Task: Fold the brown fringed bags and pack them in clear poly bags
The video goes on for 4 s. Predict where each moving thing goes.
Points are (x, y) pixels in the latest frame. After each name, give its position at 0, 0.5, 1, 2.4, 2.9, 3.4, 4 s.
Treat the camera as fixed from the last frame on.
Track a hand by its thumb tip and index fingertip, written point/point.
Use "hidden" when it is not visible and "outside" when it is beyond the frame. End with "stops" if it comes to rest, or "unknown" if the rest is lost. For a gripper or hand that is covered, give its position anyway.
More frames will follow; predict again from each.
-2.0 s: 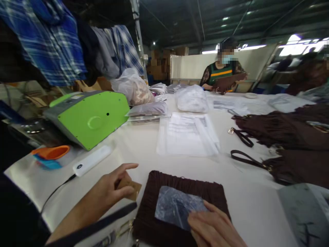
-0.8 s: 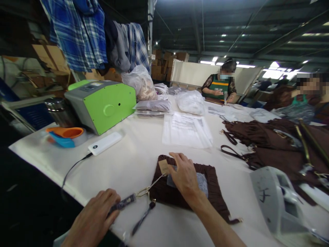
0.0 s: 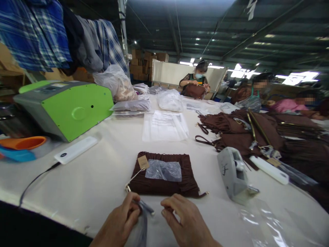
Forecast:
brown fringed bag: (163, 175) (164, 173) (163, 171) hidden hidden (163, 159) (163, 159)
left hand: (138, 209)/(140, 204) (150, 203)/(151, 207) (158, 176)/(164, 170) unknown
right hand: (166, 211)/(163, 210) (174, 209)/(169, 198) (171, 203)/(172, 197) unknown

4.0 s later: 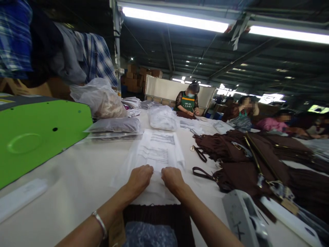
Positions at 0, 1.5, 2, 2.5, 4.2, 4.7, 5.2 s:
brown fringed bag: (150, 230) (150, 230) (150, 230) (150, 230) (150, 230) (150, 230) outside
clear printed poly bag: (156, 159) (156, 164) (159, 151) (160, 156) hidden hidden (161, 216)
left hand: (150, 172)/(151, 175) (131, 167)/(132, 177) unknown
right hand: (163, 176)/(163, 176) (175, 174)/(176, 180) (182, 167)/(185, 171) (192, 181)/(195, 177) unknown

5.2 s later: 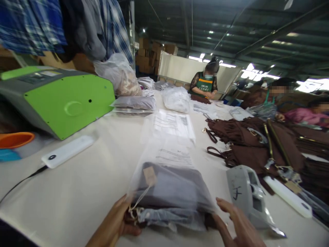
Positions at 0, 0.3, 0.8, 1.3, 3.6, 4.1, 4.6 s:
brown fringed bag: (170, 194) (175, 202) (169, 185) (169, 184) (164, 173) (163, 170) (162, 170)
clear printed poly bag: (171, 175) (172, 175) (162, 179) (157, 190) stops
left hand: (136, 193)/(142, 194) (139, 200)/(143, 199) (136, 202)/(128, 220) (176, 231)/(191, 222) (151, 198)/(153, 190) (143, 194)/(150, 185) (143, 199)/(151, 191)
right hand: (205, 221)/(209, 208) (148, 231)/(140, 218) (141, 191)/(136, 185) (200, 214)/(197, 205) (156, 220)/(151, 208) (169, 191)/(162, 175) (159, 192)/(152, 184)

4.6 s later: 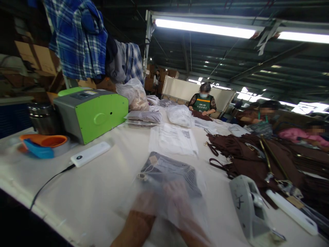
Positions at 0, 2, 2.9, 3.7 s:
brown fringed bag: (170, 176) (174, 185) (179, 184) (178, 185)
clear printed poly bag: (166, 193) (171, 205) (178, 205) (176, 205)
left hand: (152, 204)/(159, 197) (120, 213)/(125, 207) (150, 185)/(147, 190) (147, 185)/(147, 185)
right hand: (168, 195)/(162, 186) (238, 229)/(229, 220) (224, 206)/(219, 206) (219, 208)/(217, 211)

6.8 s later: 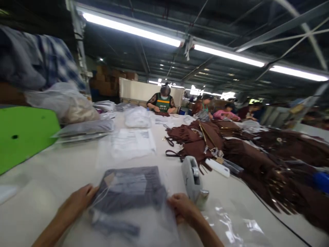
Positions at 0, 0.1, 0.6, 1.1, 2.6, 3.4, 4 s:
clear printed poly bag: (129, 209) (127, 215) (128, 219) (127, 219) (126, 220) (125, 217) (120, 224)
left hand: (94, 187)/(90, 199) (95, 187)/(92, 197) (94, 199)/(90, 197) (109, 237)/(115, 229) outside outside/(139, 241) (161, 246)/outside
right hand: (164, 198)/(169, 207) (163, 202)/(169, 208) (164, 215)/(172, 217) (168, 221)/(177, 223) outside/(152, 238) (178, 230)/(180, 231) outside/(181, 238)

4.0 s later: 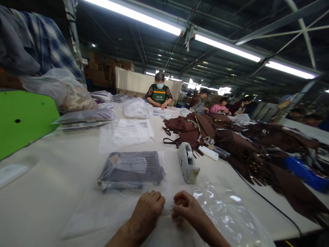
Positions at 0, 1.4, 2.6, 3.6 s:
clear printed poly bag: (126, 191) (124, 190) (126, 187) (132, 173)
left hand: (160, 206)/(163, 208) (161, 188)/(168, 186) (172, 209)/(170, 189) (84, 189)/(84, 196)
right hand: (174, 207)/(176, 200) (173, 202)/(175, 196) (177, 199)/(166, 193) (170, 177)/(167, 182)

